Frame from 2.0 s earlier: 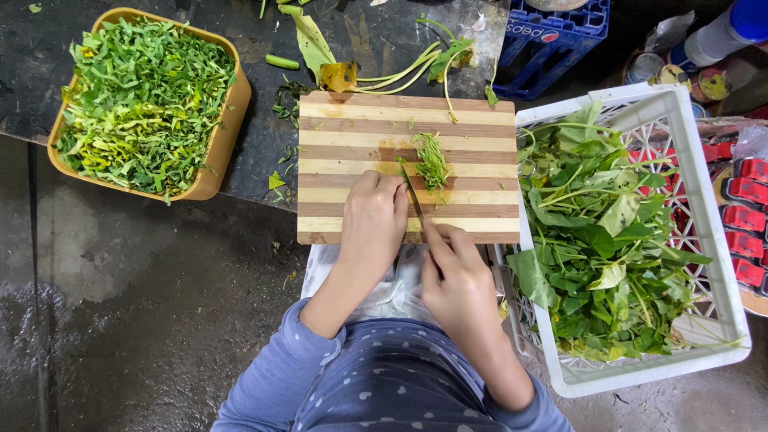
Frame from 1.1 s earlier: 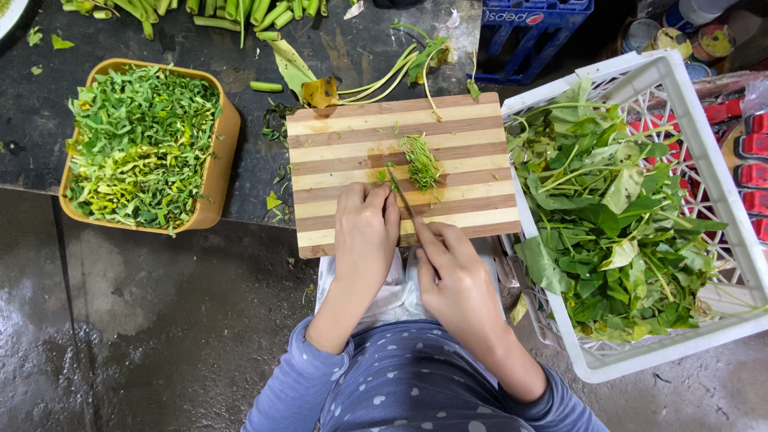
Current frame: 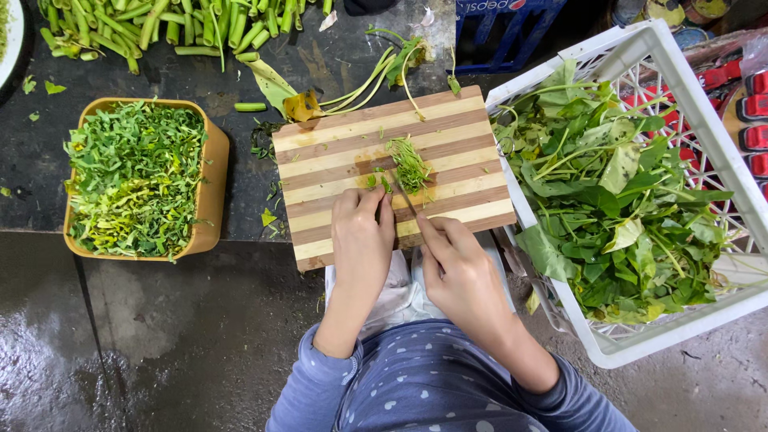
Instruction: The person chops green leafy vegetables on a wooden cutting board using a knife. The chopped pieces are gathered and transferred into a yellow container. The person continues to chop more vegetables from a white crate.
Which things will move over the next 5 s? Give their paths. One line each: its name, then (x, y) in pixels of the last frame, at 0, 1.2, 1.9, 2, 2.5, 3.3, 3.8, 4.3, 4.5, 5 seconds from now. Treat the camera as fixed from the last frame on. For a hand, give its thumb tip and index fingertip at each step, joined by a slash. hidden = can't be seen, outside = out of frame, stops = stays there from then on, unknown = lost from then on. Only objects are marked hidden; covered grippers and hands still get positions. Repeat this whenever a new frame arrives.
small kitchen knife: (414, 212) (418, 213) (390, 203) (389, 202) (406, 217) (390, 207) (400, 220) (388, 210) (380, 199) (409, 214)
left hand: (387, 199)/(381, 188) (386, 198)/(381, 191) (384, 203)/(379, 186) (383, 207)/(378, 188) (381, 203)/(376, 195) (385, 215)/(376, 194) (381, 205)/(375, 196) (379, 206)/(374, 193) (380, 210)/(372, 189) (376, 204)/(372, 197)
right hand: (426, 248)/(421, 216) (431, 247)/(424, 217) (405, 243)/(395, 210) (404, 241)/(395, 205) (420, 253)/(414, 220) (408, 244)/(399, 212) (416, 255)/(407, 222) (407, 247)/(397, 217) (397, 236)/(387, 205) (423, 248)/(417, 219)

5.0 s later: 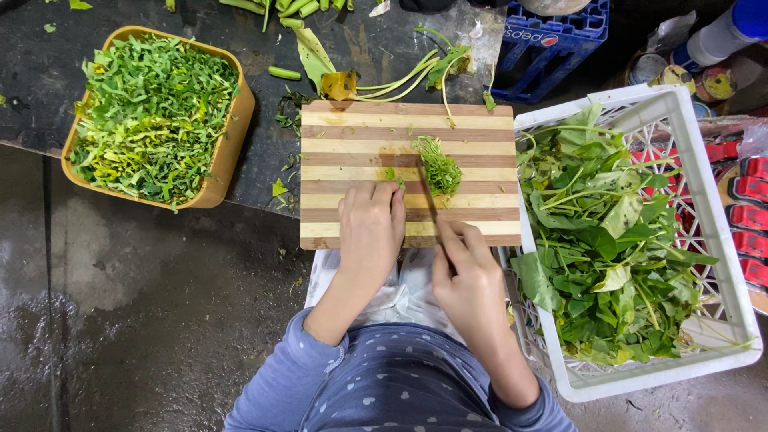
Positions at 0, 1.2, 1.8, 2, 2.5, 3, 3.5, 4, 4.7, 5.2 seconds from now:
small kitchen knife: (433, 212) (431, 217) (415, 211) (408, 194) (430, 215) (414, 217) (413, 215) (420, 217) (403, 196) (416, 214)
right hand: (439, 248)/(441, 219) (438, 253)/(438, 224) (427, 251)/(424, 220) (421, 232)/(414, 201) (438, 253)/(438, 223) (423, 261)/(421, 231) (422, 260)/(422, 228) (429, 256)/(429, 224) (414, 237)/(409, 205) (426, 252)/(426, 221)

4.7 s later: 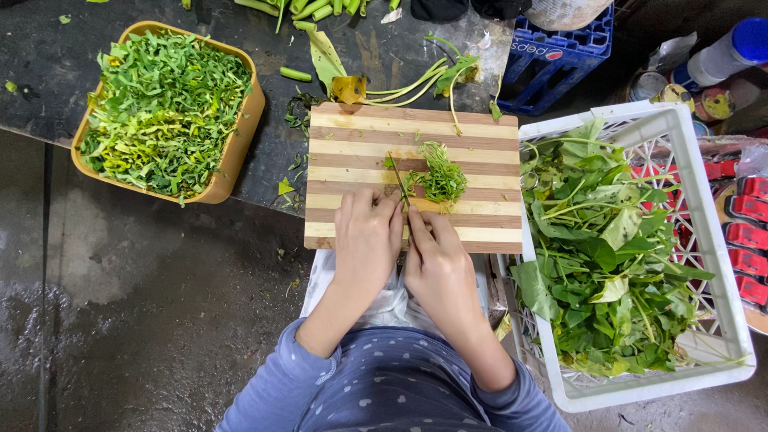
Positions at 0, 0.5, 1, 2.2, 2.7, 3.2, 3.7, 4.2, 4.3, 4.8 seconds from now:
small kitchen knife: (407, 202) (419, 220) (409, 210) (411, 209) (433, 222) (422, 233) (412, 211) (420, 222) (420, 228) (433, 208)
left hand: (399, 211)/(397, 194) (395, 205)/(393, 197) (397, 207)/(395, 197) (399, 204)/(395, 195) (396, 201)/(393, 195) (396, 200)/(392, 193) (394, 203)/(391, 192) (395, 201)/(392, 191) (396, 200)/(392, 192) (398, 195)/(394, 182)
right hand: (416, 243)/(413, 211) (428, 258)/(429, 227) (415, 248)/(414, 217) (419, 250)/(418, 216) (439, 258)/(441, 229) (430, 270)/(429, 240) (421, 254)/(419, 218) (427, 263)/(427, 230) (431, 269)/(427, 238) (440, 246)/(441, 213)

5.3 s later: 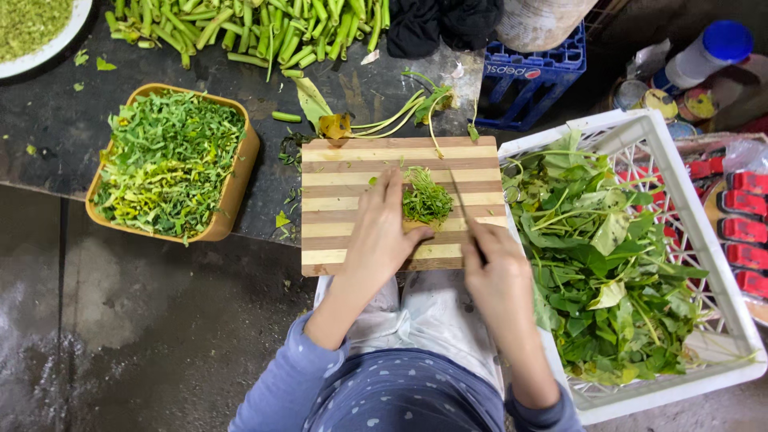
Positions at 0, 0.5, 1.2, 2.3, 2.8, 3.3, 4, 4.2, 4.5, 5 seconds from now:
small kitchen knife: (464, 216) (424, 220) (377, 198) (266, 160) (440, 200) (470, 207) (469, 210) (465, 211) (411, 232) (428, 225)
pile of shredded greens: (426, 198) (407, 199) (359, 172) (200, 145) hidden hidden hidden hidden hidden hidden
long pale green stem: (394, 122) (394, 122) (394, 122) (394, 122) (394, 122) (412, 113) (384, 49) (370, 113) (333, 128) (383, 221)
yellow wilted leaf with stalk: (335, 126) (335, 126) (335, 126) (335, 126) (335, 126) (335, 126) (332, 164) (334, 190) stops
left hand: (427, 232)/(394, 170) (413, 216)/(404, 174) (366, 187)/(352, 147) (187, 144)/(152, 115) (189, 125)/(174, 97) (392, 121)/(395, 119) (367, 80)/(366, 57) (360, 128)/(360, 106) (327, 149)/(323, 122) (375, 239)/(375, 211)
right hand: (467, 242)/(471, 219) (425, 243)/(429, 217) (382, 221)/(382, 190) (284, 193)/(271, 161) (446, 230)/(451, 200) (472, 233)/(479, 209) (470, 233)/(477, 207) (467, 235)/(472, 208) (423, 257)/(417, 228) (439, 246)/(431, 218)

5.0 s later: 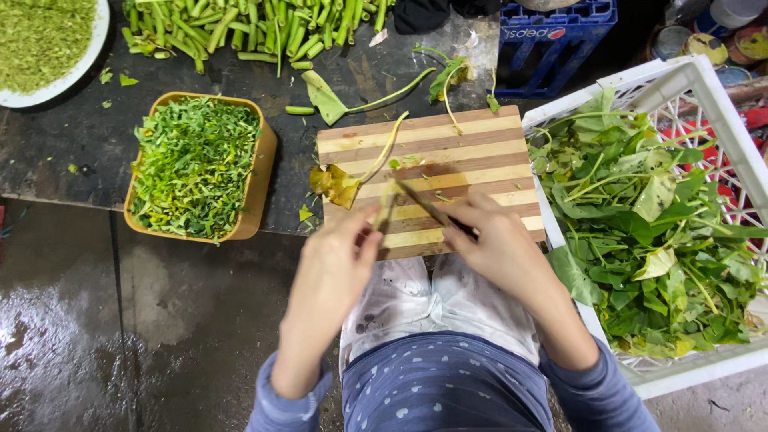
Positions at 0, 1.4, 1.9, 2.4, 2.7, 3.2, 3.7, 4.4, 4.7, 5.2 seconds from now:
small kitchen knife: (436, 214) (438, 204) (447, 227) (444, 221) (443, 219) (438, 215) (441, 216) (449, 228) stops
long pale green stem: (384, 214) (429, 222) (426, 219) (424, 219) (425, 219) (428, 223) (430, 224) (424, 219) stops
left hand: (376, 234)/(374, 205) (429, 224)/(425, 194) stops
right hand: (449, 235)/(440, 205) (446, 243)/(444, 213) (456, 267)/(454, 234) (454, 256)/(450, 225) (452, 260)/(450, 228) (446, 258)/(445, 223) (450, 258)/(449, 225) (462, 267)/(457, 237) (460, 267)/(454, 235) (453, 268)/(451, 235)

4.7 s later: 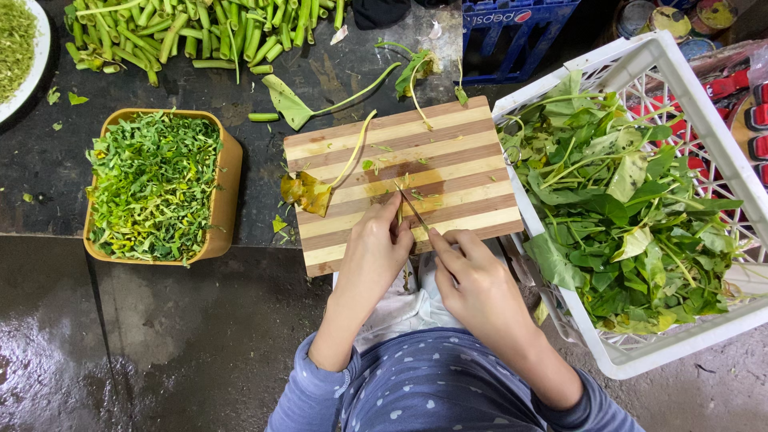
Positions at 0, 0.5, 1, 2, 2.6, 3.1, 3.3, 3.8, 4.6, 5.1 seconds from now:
small kitchen knife: (425, 227) (422, 225) (425, 228) (424, 230) (407, 209) (425, 234) (423, 234) (407, 207) (421, 234) (407, 211)
long pale green stem: (400, 218) (400, 218) (400, 220) (398, 223) (404, 233) (399, 230) (399, 231) (405, 234) (402, 237) (405, 242)
right hand: (439, 264)/(430, 233) (433, 266)/(428, 232) (437, 263)/(430, 232) (436, 265)/(431, 235) (419, 246)/(414, 215) (436, 272)/(432, 243) (435, 271)/(429, 241) (421, 245)/(414, 216) (435, 270)/(429, 242) (425, 250)/(417, 218)

